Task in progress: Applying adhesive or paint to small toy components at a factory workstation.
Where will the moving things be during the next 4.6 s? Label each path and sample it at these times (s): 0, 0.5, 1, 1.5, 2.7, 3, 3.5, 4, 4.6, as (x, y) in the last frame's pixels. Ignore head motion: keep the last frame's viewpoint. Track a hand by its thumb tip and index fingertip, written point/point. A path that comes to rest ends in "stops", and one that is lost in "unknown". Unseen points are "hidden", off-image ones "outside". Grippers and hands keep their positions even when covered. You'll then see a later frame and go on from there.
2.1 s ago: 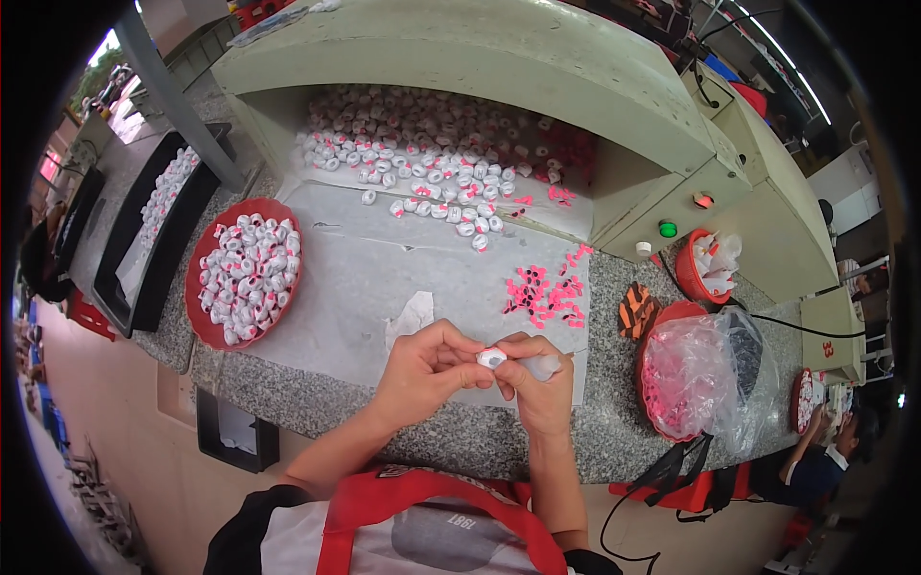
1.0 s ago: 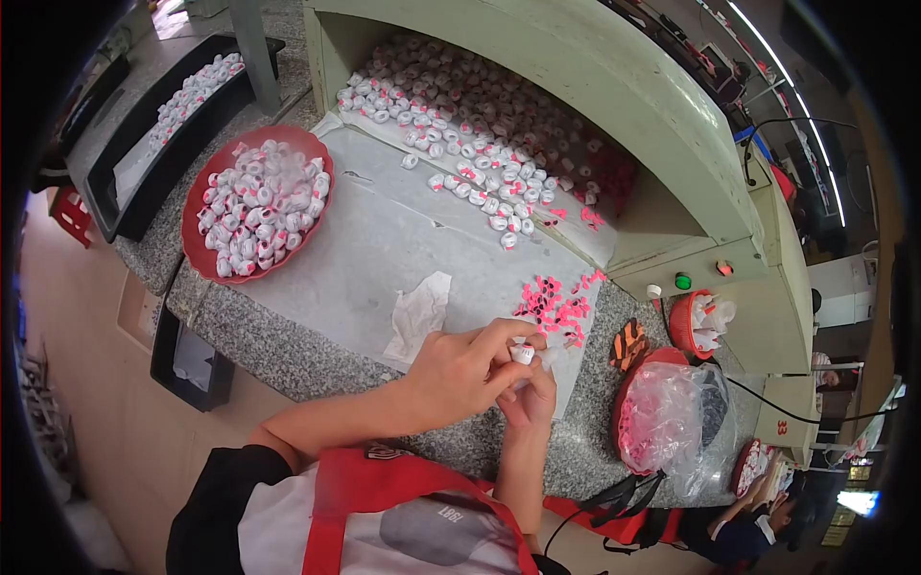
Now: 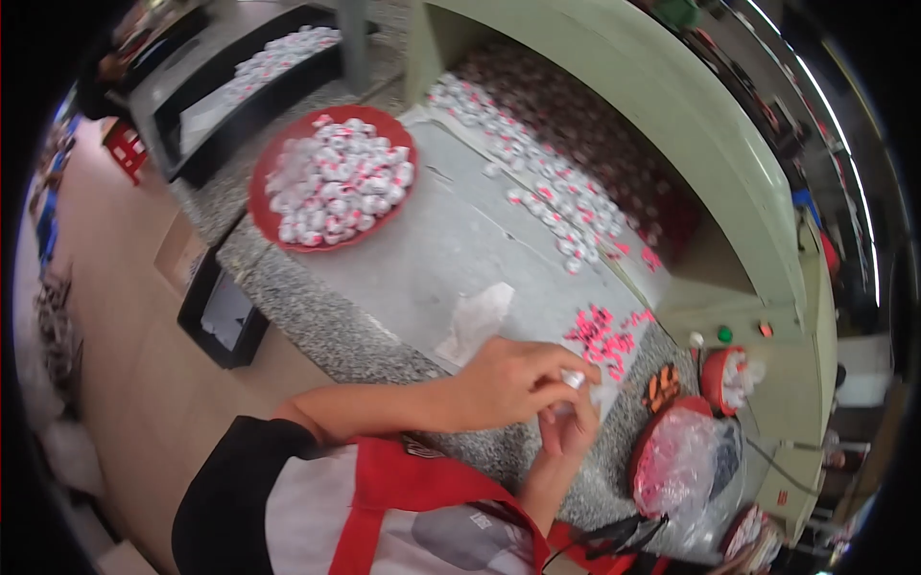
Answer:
translucent glue bottle: (591, 393) (592, 397) (560, 373) (581, 386) (606, 454) (604, 452) (605, 453) (604, 463) (600, 468)
left hand: (574, 392)/(582, 368) (568, 393)/(584, 365) (390, 182)/(390, 154) (506, 236)/(512, 226) (566, 370)/(584, 341) (566, 370)/(585, 342) (562, 367)/(581, 343) (566, 375)/(579, 342) (561, 379)/(576, 345)
right hand: (580, 382)/(579, 370) (581, 390)/(578, 371) (530, 350)/(542, 343) (564, 390)/(596, 376) (595, 436)/(614, 427) (592, 432)/(616, 425) (593, 435)/(609, 427) (592, 441)/(617, 435) (589, 447)/(604, 438)

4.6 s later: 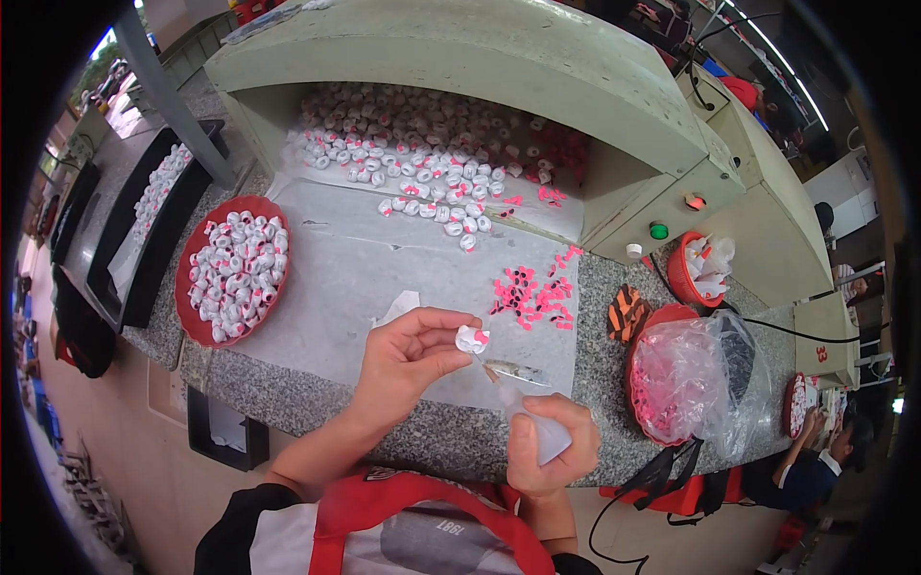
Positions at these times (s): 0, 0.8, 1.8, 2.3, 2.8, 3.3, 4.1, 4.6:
translucent glue bottle: (541, 433) (503, 313) (522, 366) (503, 353) (402, 360) (436, 361) (488, 373) (422, 356)
white tissue: (400, 306) (400, 306) (400, 306) (400, 306) (393, 326) (391, 283) (430, 409) (430, 409)
white and pink toy head: (472, 339) (444, 320) (470, 348) (465, 331) (361, 292) (385, 328) (409, 323) (379, 332)
small pink and black toy piece: hidden hidden (477, 352) (467, 333) (366, 299) (384, 307) (411, 320) (382, 330)
left hand: (466, 359)/(466, 320) (440, 337)/(437, 303) (457, 359)/(468, 330) (450, 328)/(459, 313) (349, 301)/(352, 275) (375, 329)/(380, 306) (387, 326)/(401, 310) (357, 334)/(369, 315)
right hand: (515, 416)/(532, 400) (502, 312)/(506, 301) (473, 362)/(488, 343) (468, 338)/(484, 319) (402, 357)/(402, 342) (404, 345)/(405, 323) (443, 366)/(446, 342) (376, 344)/(390, 339)

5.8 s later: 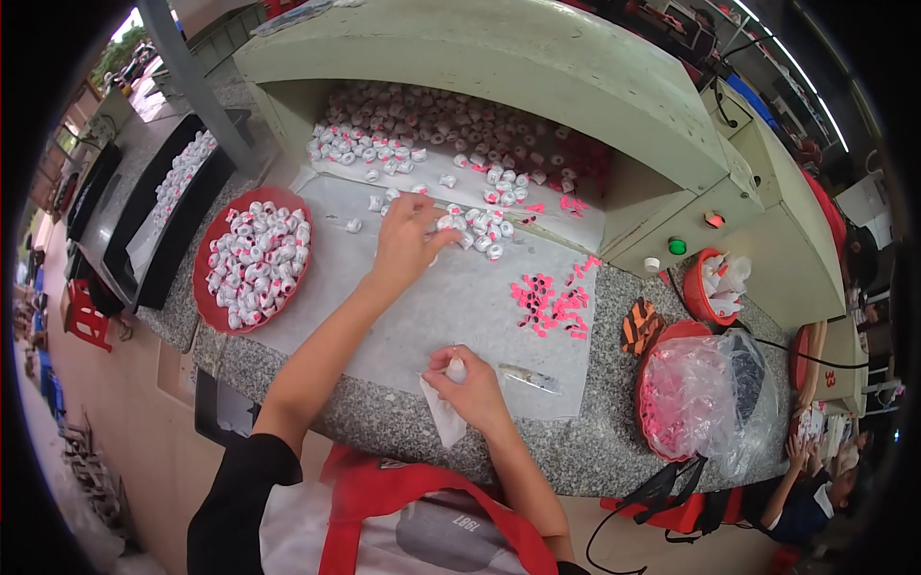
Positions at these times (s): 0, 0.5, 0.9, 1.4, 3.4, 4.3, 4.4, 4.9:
translucent glue bottle: (456, 369) (564, 367) (588, 393) (579, 420) (558, 435) (552, 335) (551, 347) (537, 372)
white and pink toy head: (448, 224) (488, 323) (483, 330) (491, 331) (485, 338) (470, 328) (472, 331) (480, 341)
small pink and black toy piece: hidden hidden hidden hidden hidden (533, 326) (524, 332) (481, 352)
left hand: (447, 232)/(447, 208) (463, 327)/(495, 304) (478, 342)/(494, 307) (485, 349)/(491, 307) (476, 359)/(481, 319) (464, 346)/(467, 307) (467, 349)/(470, 310) (472, 355)/(480, 321)
right hand: (436, 374)/(444, 358) (555, 368)/(571, 348) (588, 390)/(601, 366) (559, 417)/(586, 391) (533, 414)/(559, 397) (536, 334)/(544, 320) (526, 341)/(535, 323) (490, 360)/(501, 351)

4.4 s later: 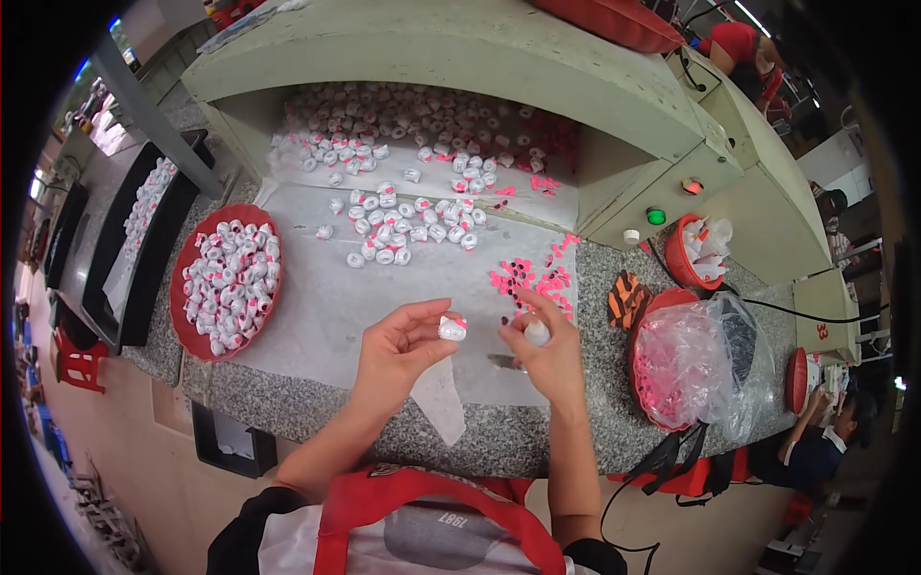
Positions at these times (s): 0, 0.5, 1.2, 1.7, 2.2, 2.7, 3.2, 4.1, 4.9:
translucent glue bottle: (535, 332) (524, 362) (522, 339) (520, 364) (434, 337) (507, 357) (551, 402) (529, 428) (545, 424)
white and pink toy head: (452, 328) (461, 338) (472, 324) (461, 357) (296, 285) hidden hidden hidden hidden
white and pink toy head: (355, 260) (355, 260) (355, 260) (355, 260) (355, 260) (354, 260) (454, 331) (447, 343) (442, 332)
small pink and black toy piece: (505, 321) (464, 349) (478, 325) hidden hidden hidden hidden hidden hidden
left hand: (450, 346)/(447, 307) (455, 353)/(458, 318) (465, 337)/(472, 309) (454, 375)/(455, 343) (300, 296)/(292, 282) (367, 270)/(361, 252) (443, 346)/(454, 312) (448, 359)/(448, 324) unknown
right hand: (509, 329)/(515, 310) (473, 356)/(484, 345) (482, 340)/(489, 321) (469, 367)/(475, 343) (397, 334)/(403, 324) (477, 357)/(492, 337) (531, 398)/(551, 367) (505, 409)/(521, 393) (517, 404)/(537, 389)

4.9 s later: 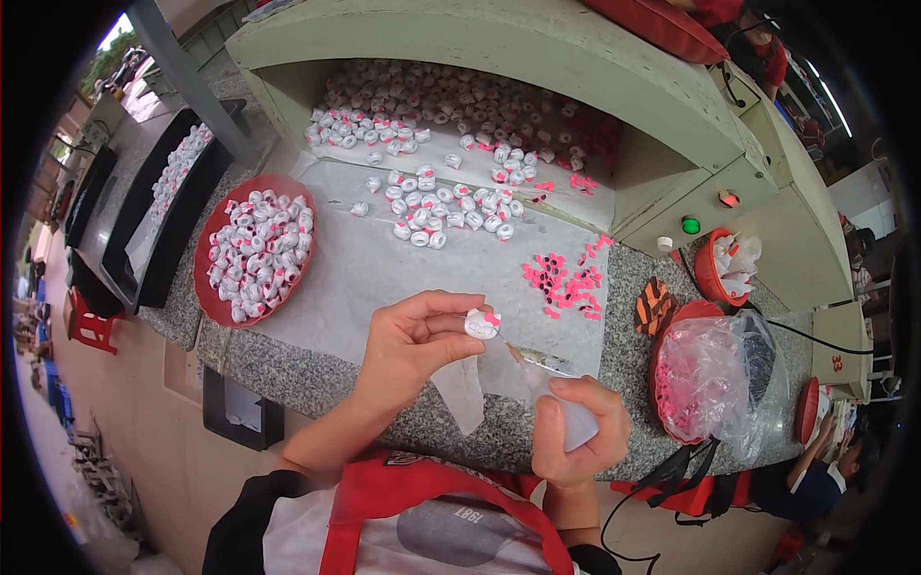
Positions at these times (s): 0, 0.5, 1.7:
translucent glue bottle: (570, 418) (592, 339) (542, 353)
right hand: (543, 396)/(567, 382) (586, 337)/(588, 328) (503, 340)/(505, 338)

